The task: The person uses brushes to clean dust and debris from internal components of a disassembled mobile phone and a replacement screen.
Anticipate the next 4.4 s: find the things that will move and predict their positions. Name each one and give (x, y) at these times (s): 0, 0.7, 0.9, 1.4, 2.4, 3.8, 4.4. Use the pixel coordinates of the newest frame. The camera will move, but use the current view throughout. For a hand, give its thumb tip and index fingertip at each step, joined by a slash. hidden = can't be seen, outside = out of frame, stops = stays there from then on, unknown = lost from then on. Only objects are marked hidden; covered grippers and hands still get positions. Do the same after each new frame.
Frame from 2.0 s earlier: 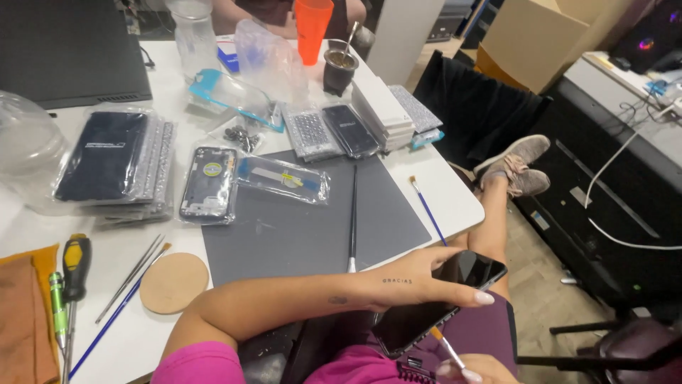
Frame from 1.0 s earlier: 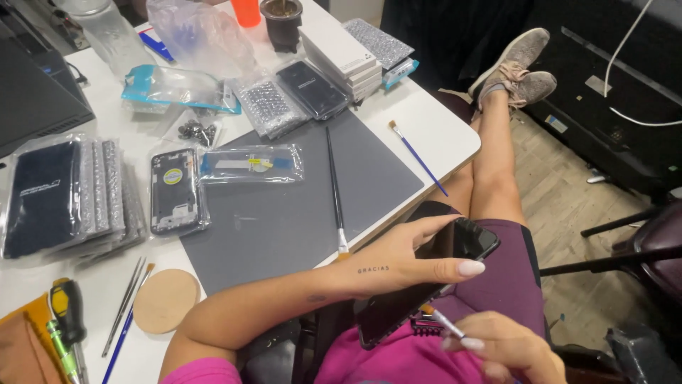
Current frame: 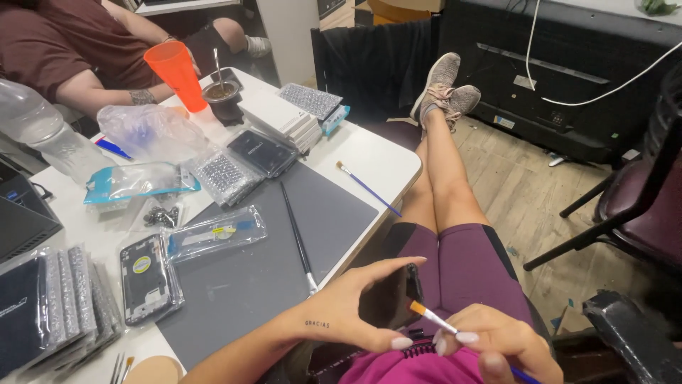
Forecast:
black phone screen assembly with flex cable: (382, 308) (381, 305) (380, 305) (382, 302) (378, 316) (362, 321) (365, 324)
small blue-handled brush: (486, 350) (472, 370) (467, 372) (468, 365) (499, 335) (463, 322) (465, 340)
left hand: (403, 341)/(423, 260) (394, 337)/(424, 263) (395, 336)/(424, 260) (398, 332)/(419, 253) (382, 352)/(434, 280) (363, 272)/(433, 271) (362, 275)/(430, 277)
right hand: (490, 354)/(459, 340) (469, 380)/(457, 363) (461, 379)/(452, 360) (488, 374)/(472, 349) (493, 319)/(474, 327) (451, 316)/(436, 300) (450, 315)/(431, 324)

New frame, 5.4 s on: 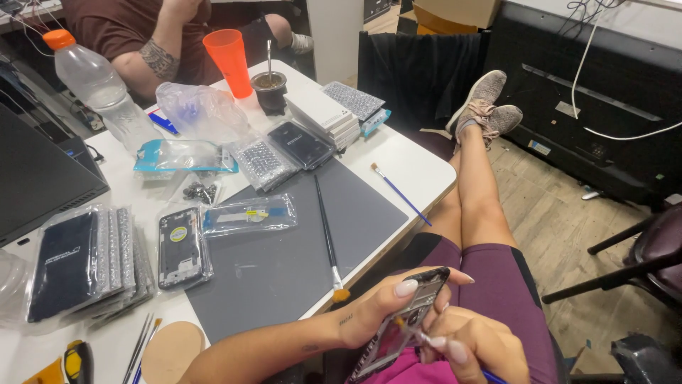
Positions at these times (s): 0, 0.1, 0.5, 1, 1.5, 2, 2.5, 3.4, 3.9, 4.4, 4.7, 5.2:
black phone screen assembly with flex cable: (401, 324) (402, 325) (395, 318) (395, 303) (388, 304) (381, 295) (385, 307) (387, 308) (389, 310) (393, 315) stops
small blue-handled brush: (464, 362) (469, 361) (446, 368) outside (445, 383) (454, 379) (446, 354) (466, 352) (443, 361) (496, 375) (450, 359) (443, 357)
left hand: (411, 283)/(467, 281) (413, 283)/(468, 280) (404, 251)/(459, 275) (399, 241)/(453, 259) (383, 238)/(440, 247) (368, 240)/(429, 235) (371, 239)/(434, 253) (381, 243)/(441, 262) (383, 247)/(444, 267) (392, 252)/(450, 271) (391, 251)/(449, 272) (390, 246)/(448, 271)
right hand: (451, 343)/(433, 352) (462, 343)/(439, 351) (429, 362)/(420, 360) outside (422, 355)/(423, 380) (432, 370)/(416, 369) (421, 355)/(416, 335) (450, 340)/(434, 330) (418, 359)/(415, 351) (454, 347)/(436, 367) (441, 351)/(424, 349) (433, 348)/(423, 352)

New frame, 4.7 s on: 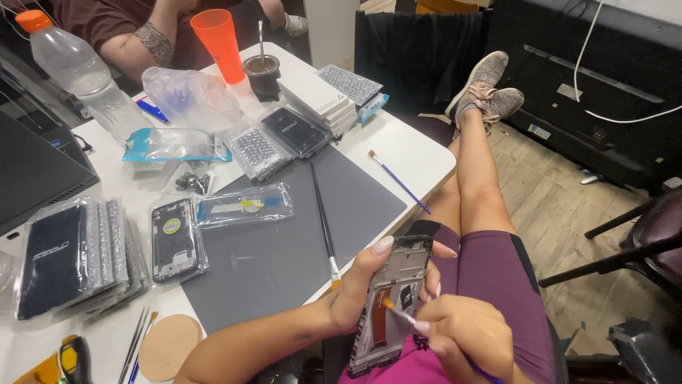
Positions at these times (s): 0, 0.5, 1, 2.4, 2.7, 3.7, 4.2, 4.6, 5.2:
black phone screen assembly with flex cable: (390, 305) (389, 305) (402, 290) (365, 258) (357, 251) (362, 257) stops
small blue-handled brush: (450, 349) (443, 347) (476, 366) (448, 383) (448, 379) (450, 347) (474, 338) (480, 357) (461, 364)
left hand: (389, 239)/(449, 259) (388, 234)/(448, 258) (417, 306)/(447, 237) (330, 192)/(406, 187) (314, 186)/(388, 175) (316, 194)/(390, 181) (316, 195)/(389, 183) stops
right hand: (441, 341)/(423, 338) (433, 338)/(422, 341) (459, 353)/(452, 362) (418, 380)/(453, 371) (458, 364)/(454, 365) (426, 320)/(410, 338) (438, 294)/(431, 330) (426, 311)/(420, 353) (412, 325)/(412, 364)

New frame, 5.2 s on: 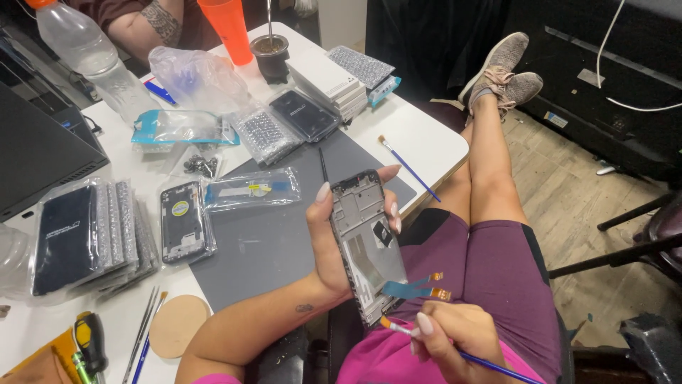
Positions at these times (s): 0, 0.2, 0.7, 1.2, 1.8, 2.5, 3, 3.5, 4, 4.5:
black phone screen assembly with flex cable: (369, 246) (367, 243) (363, 249) (364, 251) (369, 252) (374, 254) (422, 263) (390, 209) (360, 175) (399, 226)
small blue-handled brush: (471, 357) (470, 355) (473, 349) (483, 331) (486, 328) (416, 323) (474, 300) (439, 278) (401, 203) (354, 200)
left hand: (324, 187)/(398, 170) (319, 192)/(391, 164) (324, 232)/(385, 169) (322, 221)/(388, 172) (329, 210)/(397, 174) (384, 219)/(390, 185) (437, 262)/(436, 211) (393, 196)/(390, 169) (360, 156)/(355, 137) (402, 215)/(402, 201)
right hand: (422, 316)/(420, 355) (431, 312)/(419, 346) (419, 309)/(413, 341) (437, 300)/(436, 330) (439, 310)/(420, 304) (379, 330)/(385, 263) (438, 279)/(420, 280) (417, 261)/(422, 267) (383, 191)/(376, 159) (410, 232)/(404, 214)

